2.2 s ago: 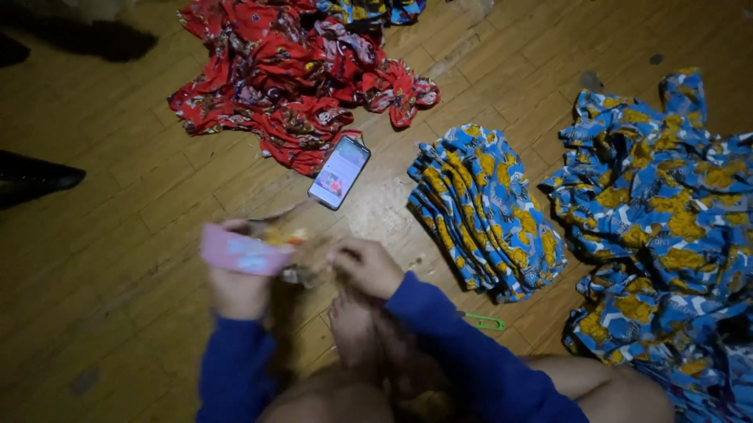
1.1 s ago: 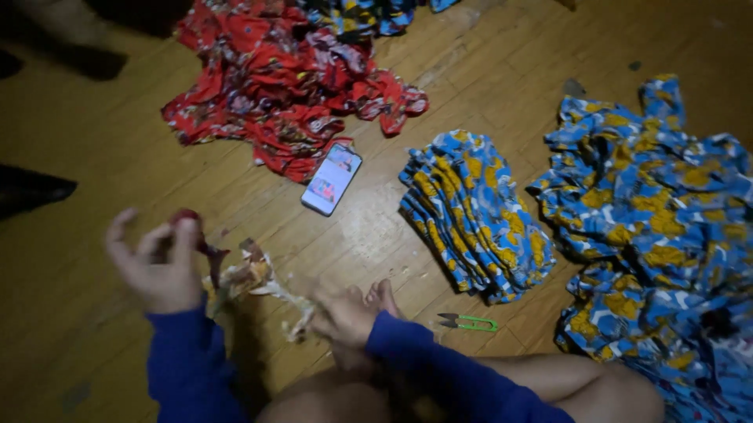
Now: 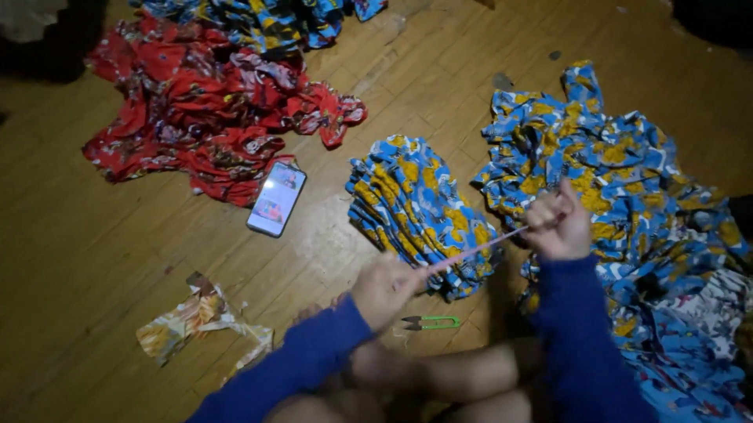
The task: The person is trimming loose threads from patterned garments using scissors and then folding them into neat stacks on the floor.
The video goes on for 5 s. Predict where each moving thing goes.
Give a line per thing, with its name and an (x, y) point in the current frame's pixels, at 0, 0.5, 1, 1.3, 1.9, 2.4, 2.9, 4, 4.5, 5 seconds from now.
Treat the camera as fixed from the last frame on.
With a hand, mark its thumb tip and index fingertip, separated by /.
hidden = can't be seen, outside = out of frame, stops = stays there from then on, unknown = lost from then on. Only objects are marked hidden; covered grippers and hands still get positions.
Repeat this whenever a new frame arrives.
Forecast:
stack of folded blue and yellow garments: (421, 215) (421, 215) (398, 225) (399, 235) (410, 271) (374, 274) stops
pink fabric strip: (473, 251) (445, 218) (397, 235) (397, 238) (440, 234) (327, 255) (394, 251) (372, 248) (377, 250) (386, 254)
left hand: (429, 273)/(400, 297) (408, 268)/(415, 274) (358, 244)/(363, 243) (350, 230)/(359, 225) (359, 258)/(359, 258) (312, 252)/(312, 259) (386, 252)/(390, 252) (372, 257)/(371, 254) (375, 257)/(367, 241) (389, 261)/(377, 267)
right hand: (568, 174)/(572, 211) (490, 160)/(493, 147) (446, 211)/(443, 213) (458, 245)/(451, 241) (442, 247)/(438, 233) (473, 225)/(475, 215) (408, 248)/(399, 229) (375, 245)/(375, 251) (384, 257)/(378, 255) (388, 253)/(392, 256)

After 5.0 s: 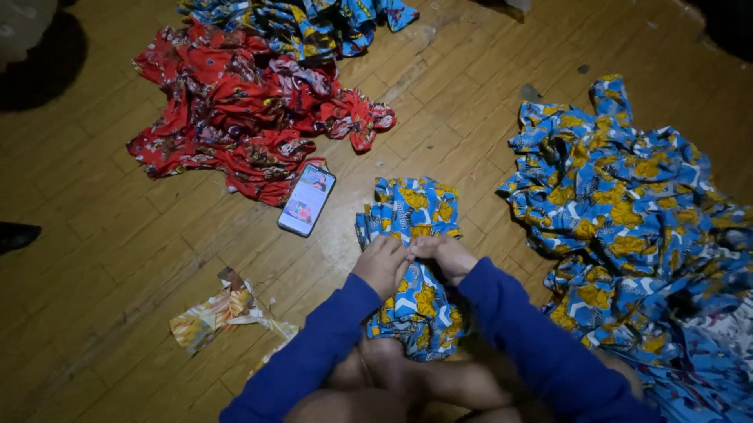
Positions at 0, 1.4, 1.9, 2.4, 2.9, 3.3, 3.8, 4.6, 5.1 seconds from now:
stack of folded blue and yellow garments: (413, 268) (413, 268) (413, 268) (413, 268) (413, 268) (413, 268) (407, 257) (429, 261) (434, 259)
pink fabric strip: (409, 251) (398, 255) (406, 250) (410, 249) (409, 249) (410, 255) (403, 255) (428, 250) (435, 249)
left hand: (412, 258)/(400, 264) (389, 243)/(398, 251) (396, 248)/(402, 240) (406, 252)/(407, 253) (404, 255)/(406, 250) (405, 261)/(403, 259) (360, 248)/(369, 266) (430, 304)/(398, 252) (433, 316)/(406, 253)
right hand: (409, 251)/(413, 254) (405, 265)/(400, 247) (408, 258)/(412, 245) (411, 253)/(414, 244) (413, 254)/(410, 254) (418, 245)/(421, 249) (391, 293)/(413, 260) (466, 289)/(460, 248) (460, 288)/(452, 272)

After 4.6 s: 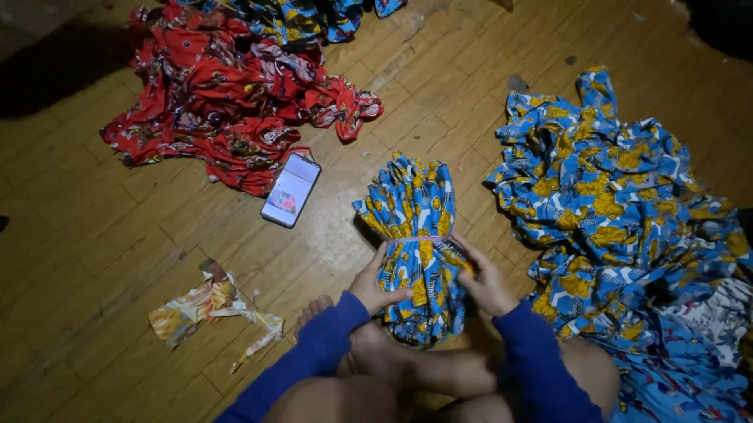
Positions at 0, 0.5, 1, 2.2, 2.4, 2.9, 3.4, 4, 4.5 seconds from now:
stack of folded blue and yellow garments: (415, 247) (420, 245) (422, 245) (419, 244) (416, 242) (417, 242) (419, 242) (471, 244) hidden
left hand: (418, 293)/(386, 242) (421, 305)/(395, 243) (419, 304)/(402, 243) (408, 288)/(395, 251) (418, 298)/(394, 246) (411, 294)/(392, 253) (414, 305)/(402, 306) (370, 294)/(373, 278) (346, 291)/(346, 274)
right hand: (453, 279)/(448, 238) (448, 277)/(440, 262) (443, 283)/(448, 273) (438, 284)/(433, 280) (423, 283)/(432, 283) (409, 286)/(424, 279) (417, 288)/(448, 227) (500, 262)/(496, 235) (338, 301)/(323, 284)

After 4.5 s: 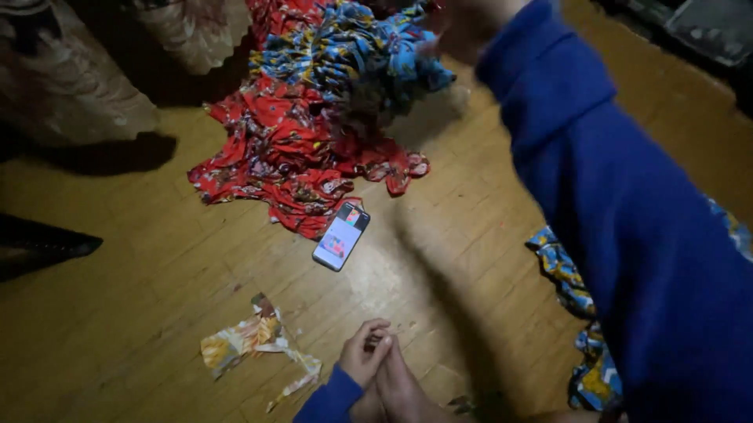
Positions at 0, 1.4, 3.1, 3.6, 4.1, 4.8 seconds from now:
left hand: (387, 341)/(388, 324) (379, 360)/(384, 356) unknown
right hand: (381, 350)/(367, 331) (560, 333)/(562, 324) outside outside (648, 354)/(649, 341) (546, 354)/(533, 319)

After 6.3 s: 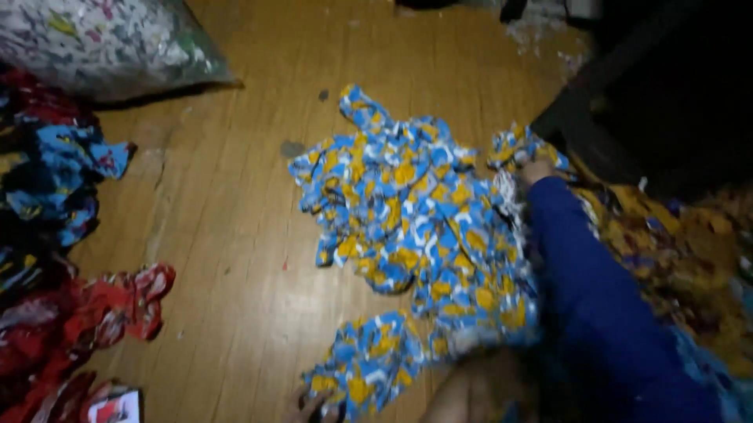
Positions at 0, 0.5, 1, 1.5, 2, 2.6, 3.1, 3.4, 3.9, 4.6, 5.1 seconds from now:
green thread snips: hidden hidden hidden (362, 397) outside outside outside outside outside outside outside
small blue and yellow garment: (524, 149) (537, 155) hidden outside outside outside outside outside outside outside outside
small blue and yellow garment: (365, 362) (395, 350) hidden hidden hidden hidden hidden hidden hidden hidden hidden
left hand: (337, 408)/(328, 388) (380, 399)/(382, 374) outside outside outside outside outside outside outside outside outside
right hand: (524, 167)/(532, 156) (573, 136)/(558, 127) (409, 396)/(378, 393) (328, 362)/(340, 340) outside outside outside outside outside outside outside

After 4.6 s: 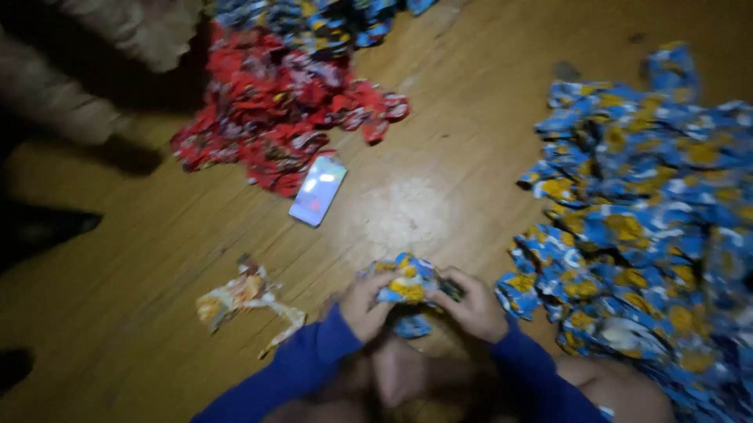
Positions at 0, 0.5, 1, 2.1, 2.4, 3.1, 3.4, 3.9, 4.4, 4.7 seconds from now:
green thread snips: (448, 289) (466, 284) (465, 269) (437, 293) (434, 296) (534, 244) (454, 308) (438, 311) (457, 299) hidden
small blue and yellow garment: (407, 288) (410, 296) (406, 288) (388, 283) (392, 287) (460, 289) (409, 312) (384, 263) (398, 301) (407, 324)
left hand: (389, 295)/(401, 275) (397, 319)/(396, 302) (407, 304)/(413, 303) (400, 297)/(389, 269) (404, 301)/(393, 272) (403, 342)/(391, 346) (407, 325)/(404, 311) (396, 289)/(396, 283) (387, 308)/(398, 297) (400, 294)/(406, 298)
right hand: (434, 295)/(437, 285) (446, 311)/(441, 294) (442, 279)/(444, 273) (428, 307)/(426, 283) (427, 308)/(422, 289) (515, 240)/(519, 233) (439, 328)/(433, 315) (417, 316)/(417, 300) (433, 315)/(430, 304) (425, 297)/(420, 279)

